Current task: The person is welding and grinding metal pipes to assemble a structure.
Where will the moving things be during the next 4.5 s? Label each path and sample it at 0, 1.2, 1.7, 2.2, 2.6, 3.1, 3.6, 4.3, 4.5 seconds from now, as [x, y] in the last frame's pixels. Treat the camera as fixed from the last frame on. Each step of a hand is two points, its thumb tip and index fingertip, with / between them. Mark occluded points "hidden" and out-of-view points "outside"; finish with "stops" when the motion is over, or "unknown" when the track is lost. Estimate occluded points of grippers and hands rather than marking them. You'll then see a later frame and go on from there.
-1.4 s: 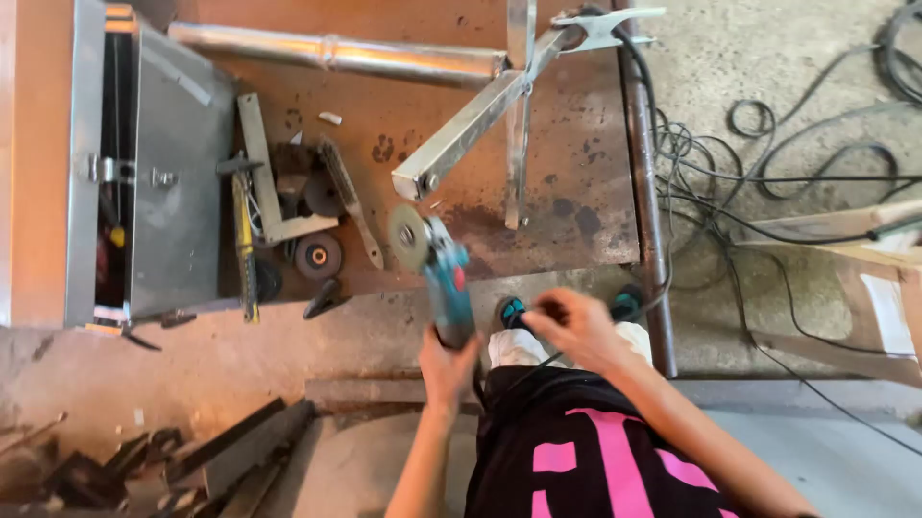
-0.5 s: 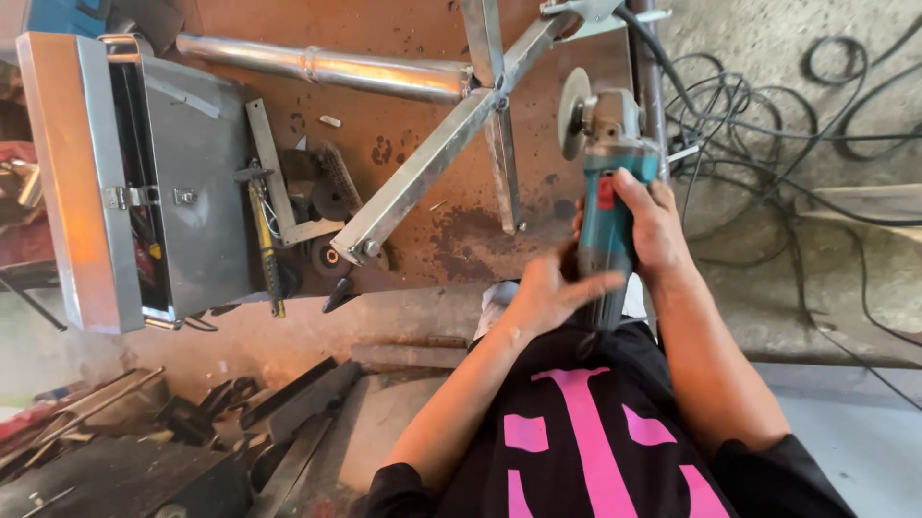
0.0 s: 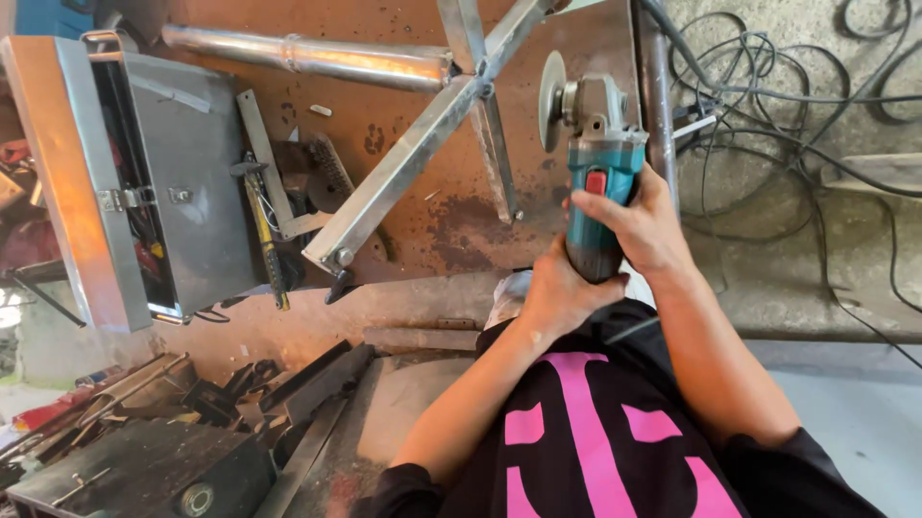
teal angle grinder: [601, 180] [561, 173] [556, 172] [556, 163] [558, 168] [560, 169] [563, 165] [560, 151] [562, 150]
left hand: [626, 285]/[600, 244] [568, 216]/[540, 180] [564, 217]/[533, 182] [554, 210]/[530, 173] [556, 214]/[532, 175] [559, 215]/[536, 177] [561, 213]/[538, 176] [563, 200]/[534, 163] [565, 202]/[537, 164]
right hand: [579, 196]/[588, 167] [542, 177]/[547, 161] [539, 177]/[545, 165] [537, 163]/[542, 155] [537, 169]/[546, 157] [539, 171]/[543, 159] [539, 170]/[550, 155] [537, 156]/[541, 152] [538, 155]/[543, 157]

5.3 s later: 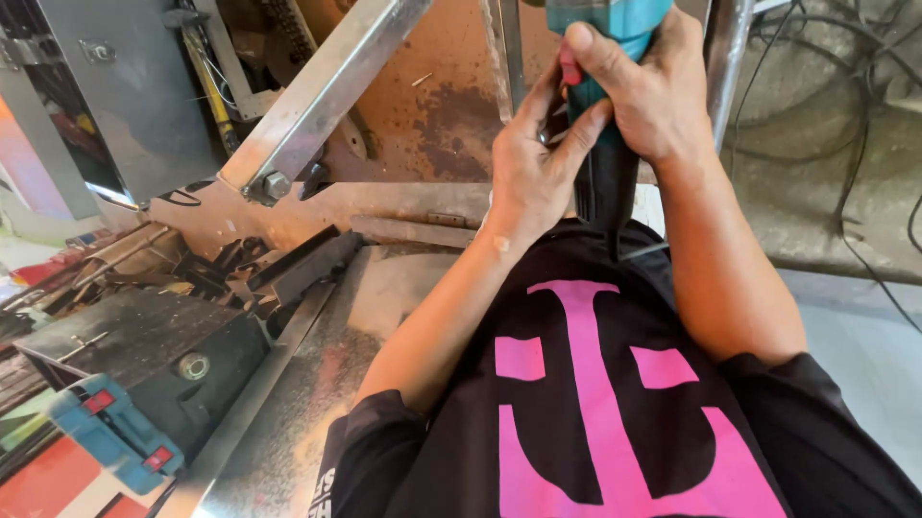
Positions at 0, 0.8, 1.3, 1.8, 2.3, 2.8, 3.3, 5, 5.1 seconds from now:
teal angle grinder: [611, 50] [618, 54] [619, 58] [624, 63] [628, 57] [626, 55] [635, 42] [638, 61] [635, 53]
left hand: [600, 112]/[567, 50] [604, 116]/[579, 63] [614, 129]/[577, 75] [628, 123]/[581, 67] [633, 115]/[588, 63] [630, 110]/[586, 58] [626, 107]/[598, 60] [618, 123]/[599, 75] [621, 123]/[599, 78]
right hand: [578, 37]/[584, 43] [579, 52]/[612, 29] [575, 56]/[609, 27] [585, 48]/[603, 27] [587, 34]/[607, 23] [594, 44]/[611, 14] [585, 32]/[609, 29] [574, 54]/[623, 39] [588, 62]/[628, 29]

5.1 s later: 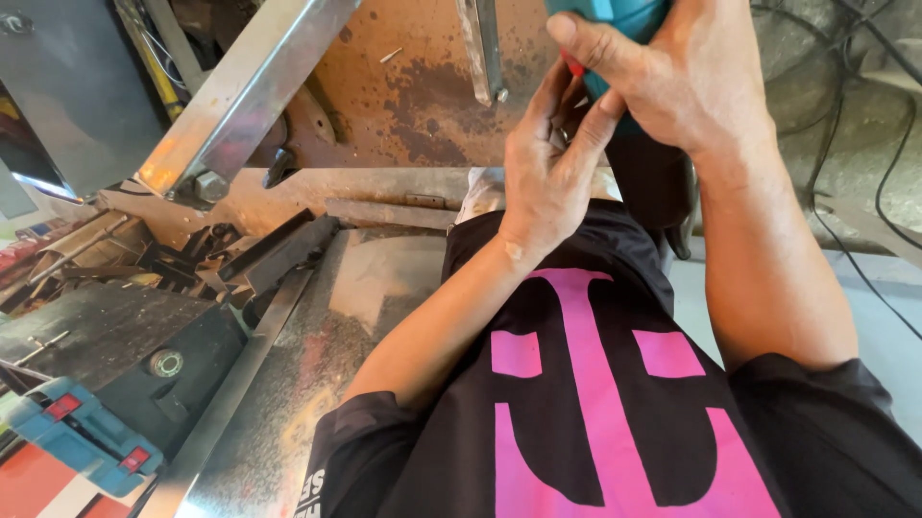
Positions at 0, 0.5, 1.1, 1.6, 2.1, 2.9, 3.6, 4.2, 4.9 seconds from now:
left hand: [609, 106]/[584, 54] [603, 116]/[578, 64] [608, 112]/[587, 49] [612, 112]/[594, 56] [618, 97]/[598, 45] [639, 92]/[594, 37] [637, 92]/[596, 41] [634, 96]/[590, 44] [614, 101]/[596, 52]
right hand: [574, 37]/outside [579, 58]/[616, 2] [574, 58]/[618, 6] [580, 59]/outside [583, 45]/outside [587, 8]/outside [589, 3]/[587, 9] [594, 11]/[590, 20] [583, 47]/[625, 2]

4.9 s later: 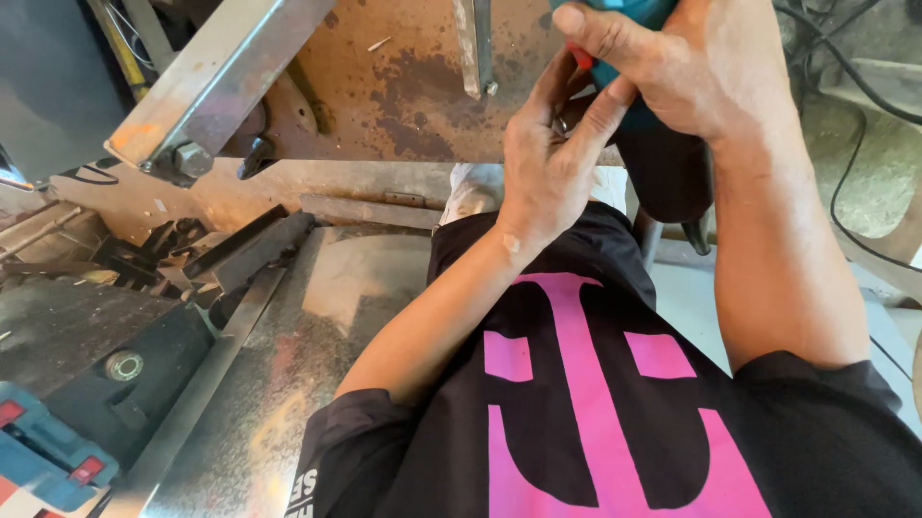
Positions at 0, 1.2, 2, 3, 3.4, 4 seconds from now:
teal angle grinder: [628, 20] outside outside outside outside outside
left hand: [615, 94]/[595, 46] [614, 76]/[580, 17] [615, 74]/[589, 29] [624, 57]/[597, 12] [628, 46]/[602, 4] [615, 52]/outside
right hand: [587, 38]/outside outside [581, 16]/outside outside outside outside

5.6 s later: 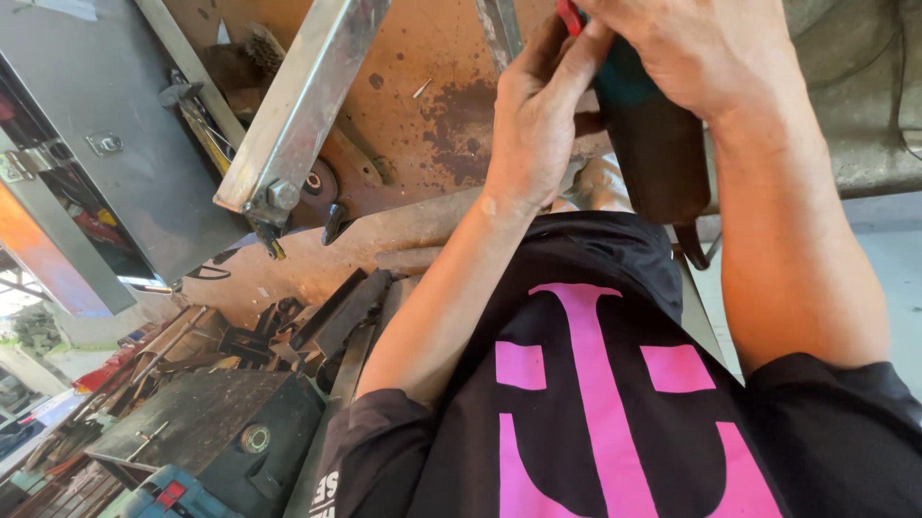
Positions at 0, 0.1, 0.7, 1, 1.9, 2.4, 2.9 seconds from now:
teal angle grinder: [628, 26] [638, 24] outside [705, 60] [626, 57] [597, 69] [597, 69]
left hand: [589, 38]/[599, 1] [604, 46]/[602, 8] [687, 11]/outside [766, 176]/[735, 135] unknown

